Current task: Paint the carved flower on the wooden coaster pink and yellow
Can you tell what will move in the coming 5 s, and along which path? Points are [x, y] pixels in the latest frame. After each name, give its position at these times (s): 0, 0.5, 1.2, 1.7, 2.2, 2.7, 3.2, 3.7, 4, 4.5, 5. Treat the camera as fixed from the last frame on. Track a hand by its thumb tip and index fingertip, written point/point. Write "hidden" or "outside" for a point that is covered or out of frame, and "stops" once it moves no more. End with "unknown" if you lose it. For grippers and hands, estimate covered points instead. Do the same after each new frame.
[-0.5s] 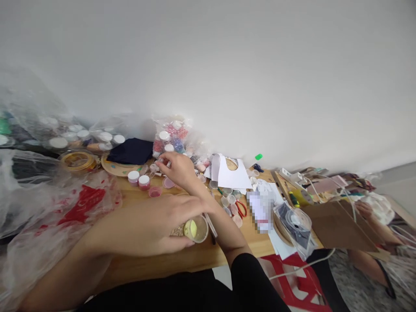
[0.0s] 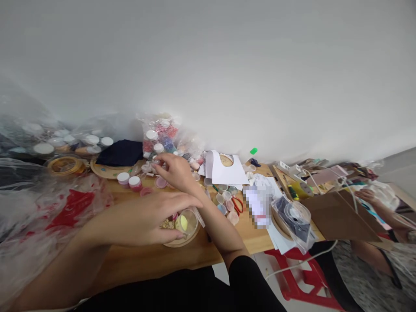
small clear cup of yellow paint: [185, 223] [180, 201] [173, 172] [178, 175] [172, 170] [176, 173] [179, 181] [185, 184] [187, 186] stops
clear plastic pipette: [150, 161] [170, 156] [224, 156] [251, 173] [258, 175] [255, 177] [252, 179] [251, 182] stops
right hand: [152, 165]/[152, 163] [171, 156]/[170, 154] [257, 151]/[250, 152] [282, 169]/[277, 165] [292, 176]/[274, 170] unknown

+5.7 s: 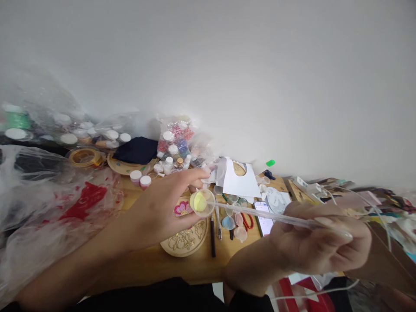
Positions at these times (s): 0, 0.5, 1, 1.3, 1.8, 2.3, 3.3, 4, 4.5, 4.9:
small clear cup of yellow paint: [203, 203] [200, 193] [191, 181] [195, 185] [179, 174] [132, 157] [167, 165] [187, 173] stops
clear plastic pipette: [283, 218] [291, 215] [297, 205] [300, 199] [275, 190] [209, 188] [218, 212] stops
palette knife with dark handle: [213, 234] [213, 234] [213, 234] [213, 234] [213, 234] [213, 234] [213, 234] [215, 231] [223, 242] [217, 232]
left hand: [202, 206]/[209, 177] [202, 198]/[206, 174] [191, 186]/[197, 168] [192, 190]/[200, 170] [185, 181]/[183, 161] [143, 167]/[128, 134] [175, 177]/[169, 148] [192, 183]/[190, 159] [189, 186]/[190, 161] [188, 184]/[189, 162]
right hand: [337, 230]/[302, 227] [348, 237]/[312, 226] unknown

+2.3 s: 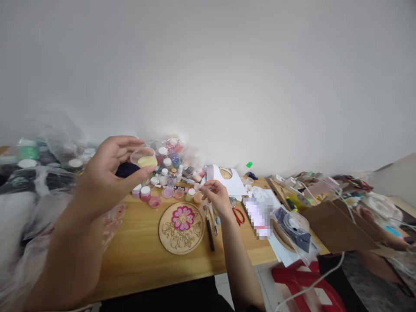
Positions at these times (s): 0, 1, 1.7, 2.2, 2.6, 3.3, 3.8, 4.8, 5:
small clear cup of yellow paint: [145, 159] [167, 165] [181, 172] stops
clear plastic pipette: [200, 186] [210, 203] stops
palette knife with dark handle: [209, 230] [209, 230] [212, 229] [219, 234] [213, 228] [219, 214] [223, 197] [209, 185] [212, 182]
left hand: [152, 166]/[142, 145] [174, 173]/[167, 154] [186, 179]/[183, 162] [184, 181]/[183, 163] [183, 179]/[182, 164] [183, 179]/[182, 164] [184, 180]/[182, 164] [185, 179]/[184, 166] [185, 179]/[184, 167]
right hand: [199, 187]/[203, 187] [208, 189]/[205, 190] [215, 247]/[215, 250] [224, 254]/[226, 259] [218, 246]/[219, 250] [223, 222]/[225, 228] [226, 200]/[222, 199] [207, 184]/[210, 191] [210, 180]/[214, 188]

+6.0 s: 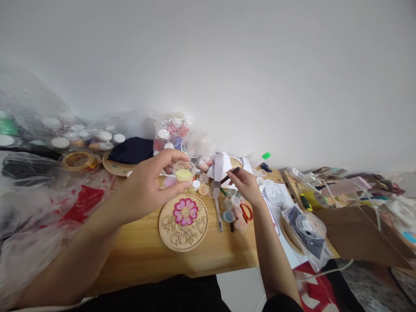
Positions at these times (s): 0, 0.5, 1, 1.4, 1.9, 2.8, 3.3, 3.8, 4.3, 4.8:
small clear cup of yellow paint: [184, 172] [186, 173] [186, 174] [186, 173] [192, 178] [189, 193] [191, 195] [193, 193] [190, 185] [149, 218]
palette knife with dark handle: [227, 178] [229, 176] [224, 173] [224, 172] [296, 160] [267, 181] [250, 194] [266, 196] [276, 188] [292, 188]
left hand: [189, 179]/[187, 163] [191, 180]/[189, 164] [190, 179]/[189, 164] [191, 178]/[188, 163] [196, 182]/[193, 163] [196, 187]/[198, 165] [198, 188]/[198, 163] [199, 186]/[199, 161] [198, 181]/[197, 163] [150, 222]/[155, 203]
right hand: [226, 172]/[226, 177] [232, 168]/[232, 173] [221, 168]/[224, 175] [222, 164]/[226, 172] [325, 157]/[298, 158] unknown

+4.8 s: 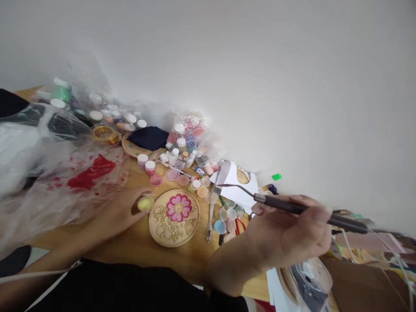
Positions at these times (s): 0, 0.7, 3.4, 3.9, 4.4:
palette knife with dark handle: [289, 206] [339, 234] hidden hidden [355, 243]
right hand: [309, 203]/[286, 200] [373, 241]/[348, 230] unknown

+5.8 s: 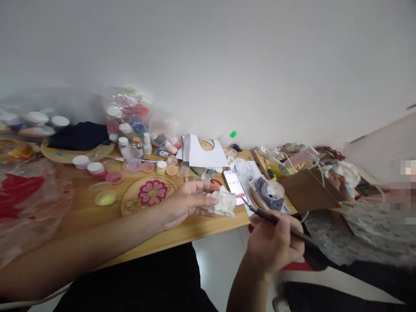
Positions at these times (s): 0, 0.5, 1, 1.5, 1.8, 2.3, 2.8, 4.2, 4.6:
palette knife with dark handle: [273, 220] [226, 244] [210, 234] [200, 231] [172, 227] [127, 233] [130, 226] [146, 231] [144, 232]
crumpled white tissue: [223, 204] [204, 225] [191, 229] [177, 230] [141, 229] [103, 240] [105, 229] [113, 238] [113, 235]
left hand: [225, 203]/[219, 191] [203, 240]/[207, 209] [188, 231]/[192, 226] [171, 232]/[177, 228] [142, 229]/[141, 226] [105, 234]/[111, 235] [114, 220]/[117, 220] [108, 242]/[121, 230] [120, 231]/[118, 233]
right hand: [280, 215]/[274, 218] [228, 246]/[228, 245] [211, 235]/[211, 233] [201, 233]/[201, 231] [171, 235]/[171, 228] [118, 242]/[118, 244] [120, 236]/[111, 243] [136, 241]/[132, 246] [137, 239]/[140, 244]

